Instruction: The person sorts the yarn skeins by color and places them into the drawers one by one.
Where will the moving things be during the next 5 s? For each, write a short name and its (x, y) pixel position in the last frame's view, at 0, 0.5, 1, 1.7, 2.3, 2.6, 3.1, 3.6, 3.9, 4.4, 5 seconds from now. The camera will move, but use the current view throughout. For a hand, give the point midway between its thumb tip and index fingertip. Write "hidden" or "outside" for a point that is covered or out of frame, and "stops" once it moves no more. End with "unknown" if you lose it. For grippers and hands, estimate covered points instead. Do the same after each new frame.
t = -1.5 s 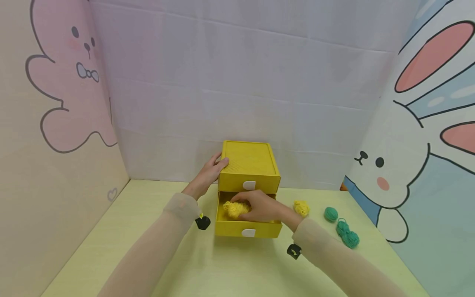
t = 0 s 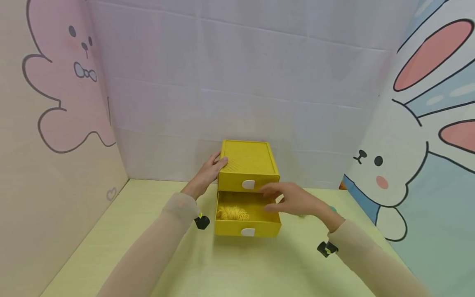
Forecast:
round yellow yarn ball: (301, 207) (301, 207) (301, 207) (301, 207) (297, 207) (293, 211) (292, 213) (280, 202) (268, 204) (258, 210) (257, 210)
right hand: (261, 201) (285, 203) (297, 200) (298, 199) (296, 206) (291, 211) (287, 213) (276, 204) (265, 205) (255, 213) (253, 212)

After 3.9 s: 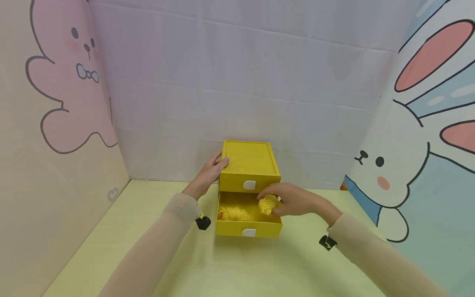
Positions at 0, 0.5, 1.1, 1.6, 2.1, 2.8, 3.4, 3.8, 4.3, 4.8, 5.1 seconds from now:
round yellow yarn ball: (268, 205) (258, 210) (257, 210) stops
yellow drawer with white handle: (249, 222) (249, 222) (249, 222) (249, 222) (249, 222) (249, 222) (249, 222) (249, 222) (248, 221) (249, 214) (248, 210)
right hand: (265, 205) (256, 213) (253, 213) (263, 206) (279, 210) (278, 236) (266, 243) (254, 237) (245, 233) (245, 224) (245, 219)

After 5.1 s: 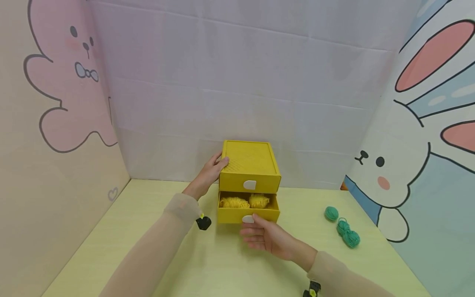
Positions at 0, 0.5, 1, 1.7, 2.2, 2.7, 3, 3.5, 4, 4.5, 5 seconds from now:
yellow drawer with white handle: (249, 210) (248, 204) (248, 202) stops
right hand: (245, 220) (245, 212) (244, 207) (244, 203) (246, 205) (256, 216) (254, 220) (250, 220) (244, 219) (243, 219) (243, 223)

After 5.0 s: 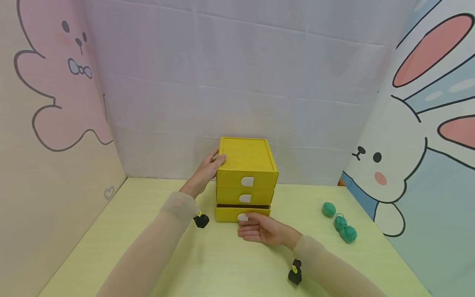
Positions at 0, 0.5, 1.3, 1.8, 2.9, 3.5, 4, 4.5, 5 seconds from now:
yellow drawer with white handle: (243, 213) (243, 218) (244, 225) (245, 230) stops
right hand: (241, 220) (241, 228) (242, 243) (243, 251) (252, 263) (294, 242) (325, 215) (339, 219) (336, 226)

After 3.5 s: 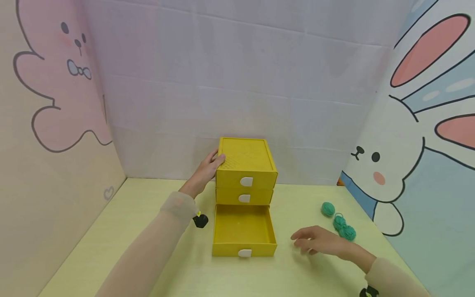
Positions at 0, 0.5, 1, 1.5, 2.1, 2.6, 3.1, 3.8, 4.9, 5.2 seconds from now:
long green yarn skein: (344, 229) (344, 229) (344, 229) (340, 228) (298, 219) (256, 216) (236, 226) (229, 231) stops
right hand: (293, 242) (324, 215) (338, 218) (335, 226) (291, 219) (250, 218) (230, 228) (222, 232) (282, 214) (295, 213)

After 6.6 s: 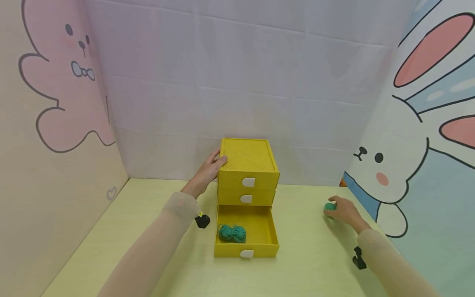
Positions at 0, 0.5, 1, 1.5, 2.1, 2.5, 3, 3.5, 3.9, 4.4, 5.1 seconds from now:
round green yarn ball: (330, 210) (327, 211) (312, 209) (292, 212) (270, 221) (261, 225) (257, 230) (255, 232) stops
right hand: (327, 206) (323, 210) (306, 209) (286, 214) (265, 223) (256, 227) (251, 232) (250, 233) (253, 230) (268, 222) (284, 242)

